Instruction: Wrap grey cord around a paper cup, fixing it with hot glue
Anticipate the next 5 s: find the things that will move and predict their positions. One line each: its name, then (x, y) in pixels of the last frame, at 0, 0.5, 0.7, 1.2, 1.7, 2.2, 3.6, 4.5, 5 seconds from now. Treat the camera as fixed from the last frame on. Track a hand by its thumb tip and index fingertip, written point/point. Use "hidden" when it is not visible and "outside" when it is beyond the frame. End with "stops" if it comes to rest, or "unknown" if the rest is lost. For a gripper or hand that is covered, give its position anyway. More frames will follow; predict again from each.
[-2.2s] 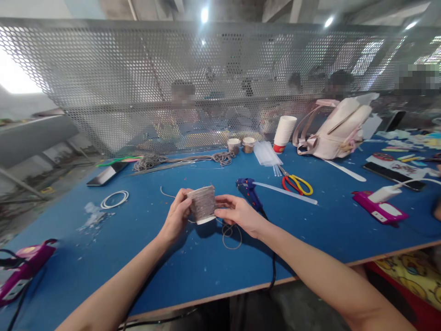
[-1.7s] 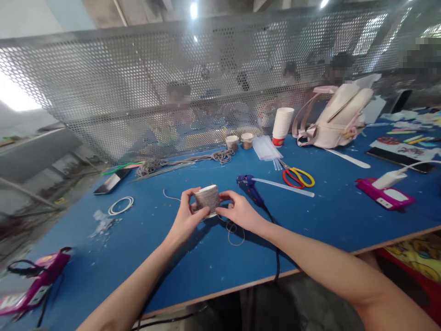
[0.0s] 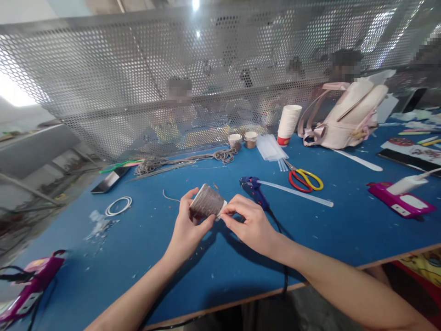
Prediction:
cord-wrapped paper cup: (208, 203) (209, 204) (209, 203) (208, 203) (208, 203) (211, 200) (201, 192) stops
blue hot glue gun: (252, 187) (252, 187) (252, 187) (252, 187) (252, 187) (252, 187) (251, 183) (236, 213) (236, 214)
grey cord strand: (220, 216) (224, 212) (239, 236) (240, 236) (240, 235) (238, 236) (235, 225) (228, 234) (228, 234)
left hand: (215, 214)/(199, 192) (217, 217)/(204, 195) (217, 217)/(203, 195) (216, 217)/(202, 194) (214, 219)/(201, 203) (213, 214)/(201, 188) (205, 204)/(190, 186) (206, 203)/(189, 188) (207, 206)/(190, 190)
right hand: (224, 214)/(222, 222) (226, 209)/(225, 215) (226, 210)/(225, 215) (227, 210)/(227, 213) (222, 215)/(223, 203) (220, 214)/(223, 203) (249, 191)/(246, 191) (231, 219)/(237, 222) (231, 221)/(237, 223)

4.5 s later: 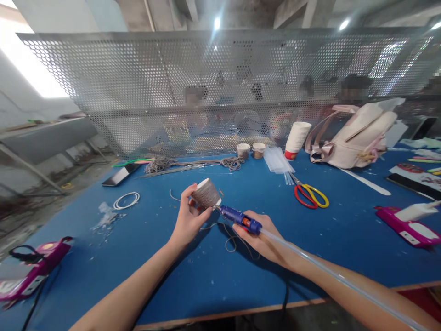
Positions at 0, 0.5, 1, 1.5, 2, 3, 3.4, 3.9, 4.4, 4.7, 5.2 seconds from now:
blue hot glue gun: (240, 220) (240, 221) (241, 221) (239, 224) (243, 220) (247, 214) (247, 215) (248, 212) (248, 212) (243, 220) (250, 210)
right hand: (236, 225)/(241, 230) (235, 228)/(240, 231) (237, 227)/(241, 230) (235, 230)/(241, 233) (238, 225)/(245, 231) (241, 221)/(251, 230) (240, 221)/(250, 230) (242, 220)/(255, 232) (241, 220)/(254, 231) (236, 227)/(246, 235) (241, 217)/(253, 229)

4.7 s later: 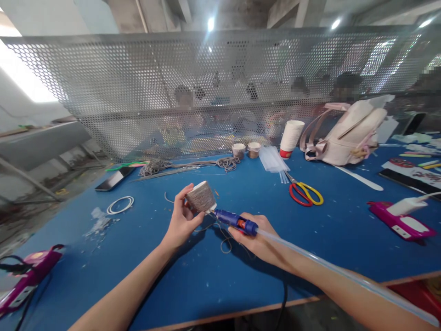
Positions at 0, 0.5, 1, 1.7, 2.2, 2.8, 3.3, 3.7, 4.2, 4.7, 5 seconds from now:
cord-wrapped paper cup: (202, 198) (200, 198) (199, 196) (200, 195) (207, 201) (211, 206) stops
blue hot glue gun: (236, 222) (243, 211) (252, 191) (246, 197) stops
left hand: (205, 212)/(193, 191) (202, 210)/(190, 189) (200, 209)/(188, 188) (203, 210)/(190, 188) (210, 218)/(200, 194) (214, 223)/(205, 198) (213, 223)/(204, 198) (211, 222)/(204, 197) (212, 221)/(204, 197) (207, 220)/(201, 190) (208, 221)/(204, 190)
right hand: (231, 229)/(242, 236) (236, 218)/(249, 229) (243, 196)/(245, 204) (256, 220)/(261, 223) (210, 230)/(216, 223) (222, 220)/(225, 223) (223, 219)/(228, 222) (225, 218)/(228, 221) (225, 216)/(229, 220) (221, 217)/(225, 212) (221, 217)/(226, 211)

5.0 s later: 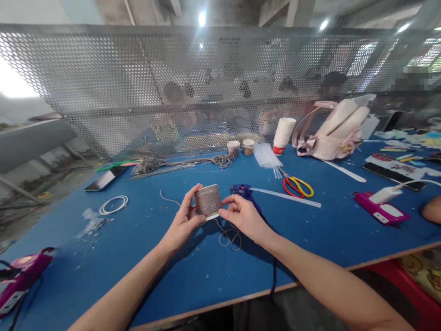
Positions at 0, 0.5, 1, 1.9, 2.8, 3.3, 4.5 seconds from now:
cord-wrapped paper cup: (209, 201) (206, 202) (207, 203) (206, 204) (208, 201) (204, 198) (188, 187)
grey cord strand: (229, 236) (229, 238) (229, 238) (229, 238) (229, 238) (228, 235) (210, 230)
left hand: (205, 217)/(200, 187) (212, 218)/(198, 196) (212, 219)/(198, 198) (210, 220)/(195, 197) (212, 216)/(198, 186) (204, 214)/(192, 185) (191, 200)/(174, 181)
right hand: (218, 212)/(222, 206) (222, 218)/(221, 220) (222, 218)/(220, 222) (219, 217)/(222, 213) (216, 215)/(219, 205) (225, 211)/(220, 206) (258, 203)/(250, 193)

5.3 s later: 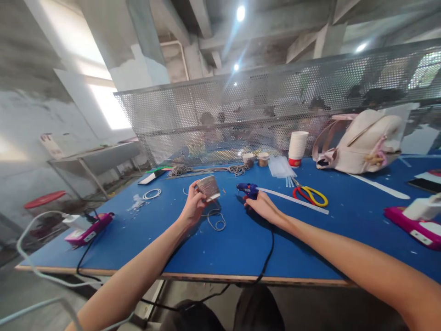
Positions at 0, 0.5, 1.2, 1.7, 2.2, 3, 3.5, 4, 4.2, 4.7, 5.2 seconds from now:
blue hot glue gun: (248, 190) (229, 200) (235, 201) (232, 205) (231, 205) (229, 210) (231, 209) (232, 206) (229, 211) (232, 207) (233, 205)
right hand: (247, 201)/(241, 196) (224, 206)/(227, 213) (232, 206)/(236, 211) (230, 210)/(236, 215) (229, 211)/(236, 217) (229, 215)/(233, 218) (230, 214)/(234, 218) (230, 212)/(236, 217) (229, 216)/(234, 219) (230, 213)/(236, 218) (231, 211)/(238, 217)

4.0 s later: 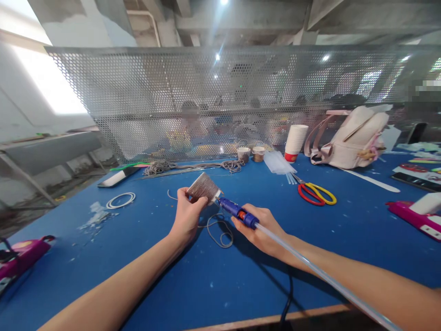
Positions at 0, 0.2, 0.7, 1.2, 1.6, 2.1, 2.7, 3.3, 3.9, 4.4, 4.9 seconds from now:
blue hot glue gun: (239, 212) (235, 219) (239, 214) (241, 211) (243, 208) (245, 204) (246, 203) (245, 205) (246, 202) (252, 193) (243, 191)
left hand: (207, 198)/(194, 192) (207, 198)/(194, 192) (207, 198)/(194, 192) (207, 199)/(195, 192) (207, 198)/(195, 191) (206, 200)/(196, 190) (205, 201)/(197, 188) (204, 201)/(198, 188) (202, 201)/(199, 186) (197, 198)/(194, 183) (200, 195)/(191, 183)
right hand: (234, 219)/(241, 225) (233, 224)/(239, 227) (234, 220)/(242, 226) (236, 218)/(246, 224) (238, 215)/(244, 223) (238, 213)/(252, 222) (239, 212)/(251, 221) (237, 212)/(251, 223) (237, 212)/(247, 222) (243, 199)/(248, 214) (233, 196)/(236, 196)

